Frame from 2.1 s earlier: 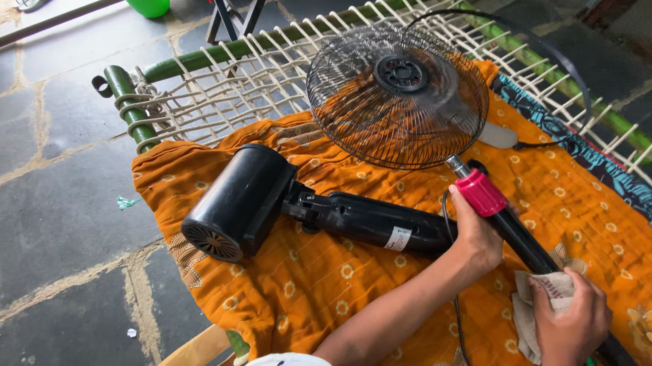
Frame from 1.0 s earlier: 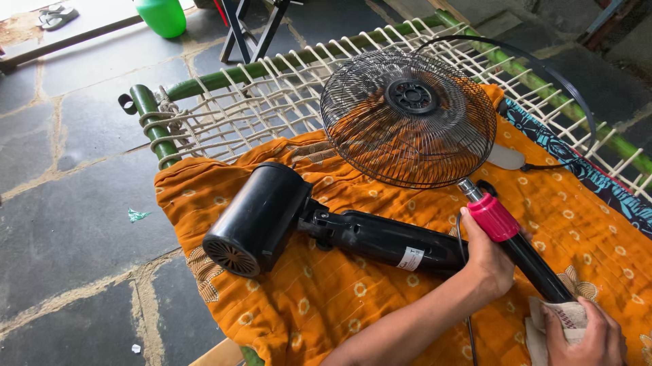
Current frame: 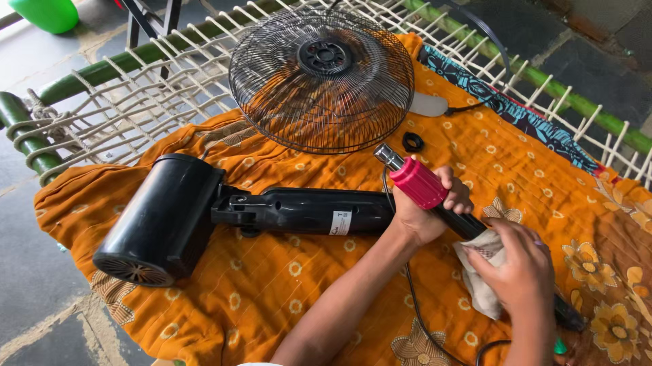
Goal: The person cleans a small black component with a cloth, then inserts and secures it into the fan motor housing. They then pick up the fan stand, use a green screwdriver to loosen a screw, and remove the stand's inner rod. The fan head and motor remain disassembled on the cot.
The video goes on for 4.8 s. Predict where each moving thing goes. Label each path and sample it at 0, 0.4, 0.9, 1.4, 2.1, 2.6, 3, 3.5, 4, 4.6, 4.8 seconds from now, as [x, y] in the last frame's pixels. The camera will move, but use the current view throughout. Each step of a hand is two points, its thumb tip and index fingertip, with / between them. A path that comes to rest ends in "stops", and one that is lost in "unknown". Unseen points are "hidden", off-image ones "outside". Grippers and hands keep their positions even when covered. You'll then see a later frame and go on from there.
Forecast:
black fan pole with pink collar: [469, 229] [482, 235] [475, 229] [492, 248] [483, 249] [461, 244] [472, 228] [473, 261] [466, 248] [441, 248] [476, 253]
grey cleaning cloth: [481, 266] [508, 311] [480, 265] [516, 315] [512, 319] [474, 292] [495, 295] [502, 311] [483, 279] [467, 295] [493, 292]
left hand: [414, 161]/[445, 188] [421, 159]/[449, 191] [415, 163]/[445, 182] [434, 170]/[438, 221] [439, 171]/[446, 218] [432, 181]/[425, 220] [417, 168]/[444, 182] [442, 203]/[454, 239] [444, 201]/[436, 233] [453, 221]/[437, 251] [453, 223]/[437, 253]
right hand: [474, 252]/[493, 224] [499, 286]/[518, 256] [471, 248]/[488, 220] [502, 298]/[515, 273] [495, 296]/[508, 266] [463, 263]/[483, 235] [501, 261]/[519, 253] [485, 284]/[492, 268] [489, 258]/[505, 252] [448, 259]/[472, 250] [489, 264]/[515, 242]

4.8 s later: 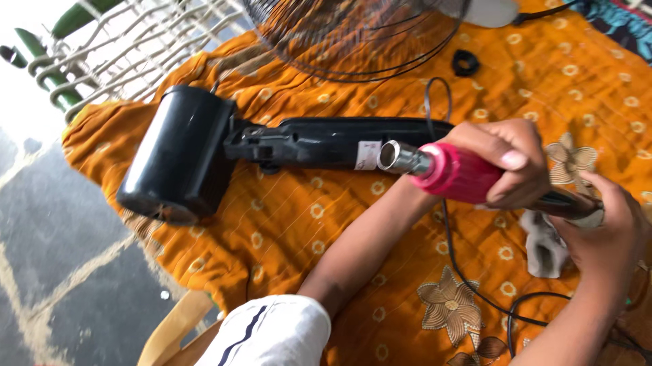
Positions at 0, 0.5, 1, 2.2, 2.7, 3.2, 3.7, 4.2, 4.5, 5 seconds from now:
black fan pole with pink collar: [545, 197] [553, 197] [556, 178] [586, 181] [530, 140] [544, 141] [585, 154] [578, 176] [581, 177] [585, 177]
grey cleaning cloth: [545, 242] [537, 239] [537, 236] outside [540, 225] [507, 241] stops
green-handled screwdriver: [604, 287] [604, 287] [604, 287] [604, 287] [604, 287] [577, 251] outside outside outside [635, 310]
left hand: [519, 158]/[489, 195] [537, 133]/[510, 180] [510, 73]/[525, 148] [618, 167]/[629, 198] [528, 92]/[575, 138] [545, 103]/[584, 146] [598, 122]/[624, 159] [596, 151]/[618, 175] [595, 150]/[616, 173] [603, 151]/[626, 174]
right hand: [547, 210]/[588, 188] [554, 209]/[596, 179] [554, 205]/[601, 164] outside [533, 214]/[552, 198] [566, 260]/[580, 247] outside outside outside [588, 310]/outside

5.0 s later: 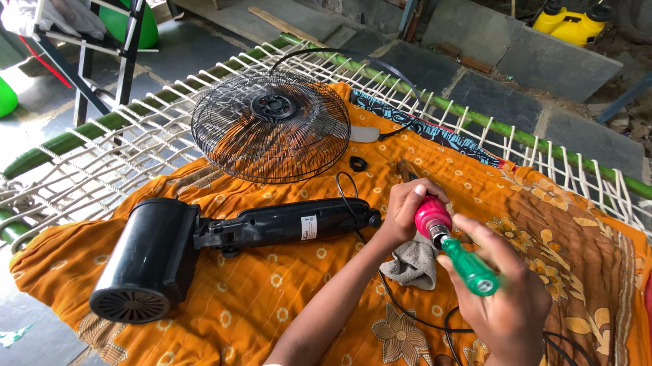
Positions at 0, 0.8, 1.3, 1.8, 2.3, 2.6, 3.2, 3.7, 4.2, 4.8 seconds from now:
black fan pole with pink collar: [428, 206] [431, 206] [425, 205] [421, 208] [429, 207] [432, 206] [430, 211] [421, 245] stops
green-handled screwdriver: [453, 249] [449, 241] [509, 309] [551, 224] [544, 223] [553, 225] [555, 226] [530, 228] [523, 238] [487, 236]
left hand: [423, 189]/[443, 200] [426, 184]/[444, 198] [422, 183]/[441, 196] [426, 186]/[435, 204] [423, 184]/[440, 199] [423, 183]/[440, 197] [421, 189]/[438, 205] [497, 240]/[484, 222] [505, 252]/[486, 244] [479, 246]/[482, 258]
right hand: [441, 261]/[485, 228] [437, 263]/[483, 224] [513, 259]/[572, 238] [625, 267]/[628, 257] [605, 256]/[616, 249] [621, 264]/[619, 255] [623, 266]/[616, 256] [599, 246]/[598, 239] [604, 233]/[576, 222] [530, 223]/[529, 197]

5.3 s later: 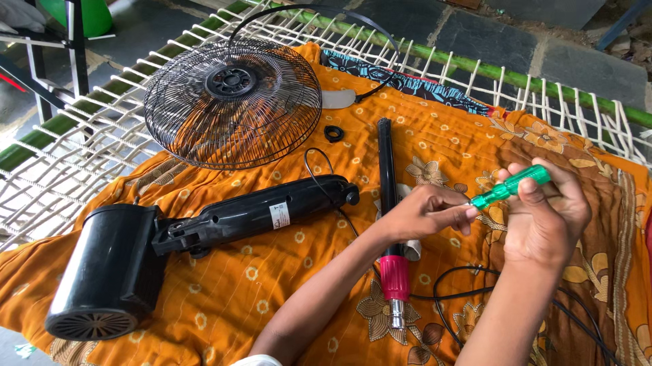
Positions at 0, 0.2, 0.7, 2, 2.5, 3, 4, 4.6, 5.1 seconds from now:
green-handled screwdriver: [478, 202] [476, 202] [464, 187] [358, 166] [377, 219] [388, 177] [385, 168] [452, 172] [450, 170]
left hand: [475, 213]/[467, 230] [472, 214]/[467, 226] [465, 204]/[464, 173] [354, 151]/[359, 168] [363, 192]/[386, 217] [418, 181]/[408, 186] [412, 148]/[406, 150] [436, 182]/[432, 159] [443, 181]/[449, 160]
right hand: [524, 181]/[539, 168] [520, 179]/[536, 167] [465, 176]/[492, 168] [383, 188]/[385, 186] [393, 226]/[377, 224] [377, 211]/[371, 196] [386, 196]/[385, 193] [484, 190]/[477, 181] [454, 175]/[522, 165]

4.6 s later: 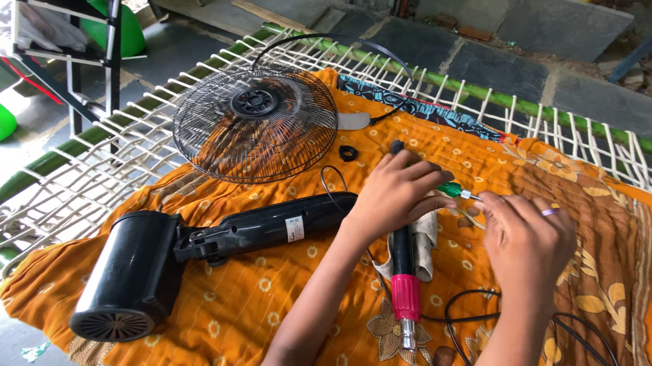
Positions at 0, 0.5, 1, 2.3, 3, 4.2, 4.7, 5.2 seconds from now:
green-handled screwdriver: [461, 192] [459, 190] [416, 186] [431, 198] [418, 215] [441, 219] [445, 235] [437, 239]
left hand: [445, 201]/[441, 179] [451, 200]/[458, 180] [409, 173]/[429, 183] [421, 185]/[449, 182] [383, 161]/[397, 198] [429, 207]/[422, 194] [437, 268]/[438, 262] [419, 255]/[424, 244]
right hand: [492, 210]/[485, 201] [463, 194]/[528, 187] [430, 219]/[410, 212] [432, 223]/[419, 207] [408, 206]/[420, 206] [432, 228]/[447, 213] [458, 204]/[457, 192] [474, 206]/[460, 219]

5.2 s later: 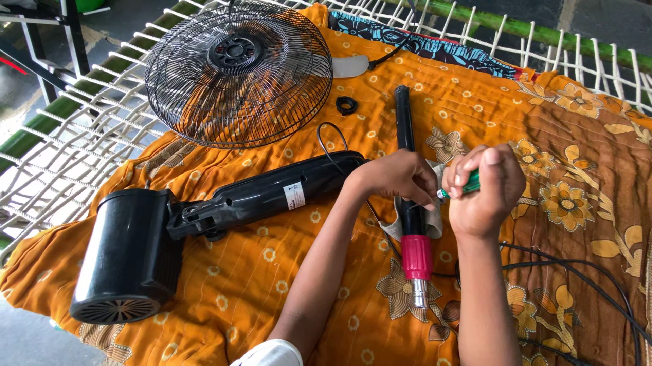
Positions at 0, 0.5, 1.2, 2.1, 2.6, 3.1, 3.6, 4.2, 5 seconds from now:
green-handled screwdriver: [448, 192] [457, 189] [456, 187] [437, 184] [429, 183] [440, 185] [488, 165] [420, 138] [448, 118]
left hand: [428, 210]/[433, 198] [415, 196]/[428, 192] [409, 203]/[420, 199] [405, 202]/[413, 202] [406, 201]/[411, 204] [407, 203]/[413, 200] [435, 174]/[436, 170] [412, 119]/[407, 99] [433, 142]/[440, 148]
right hand: [492, 153]/[476, 169] [497, 146]/[484, 165] [512, 144]/[490, 168] [465, 138]/[454, 159] [445, 135]/[437, 156] [469, 140]/[461, 159] [591, 149]/[555, 150] [416, 153]/[409, 153] [446, 139]/[453, 116]

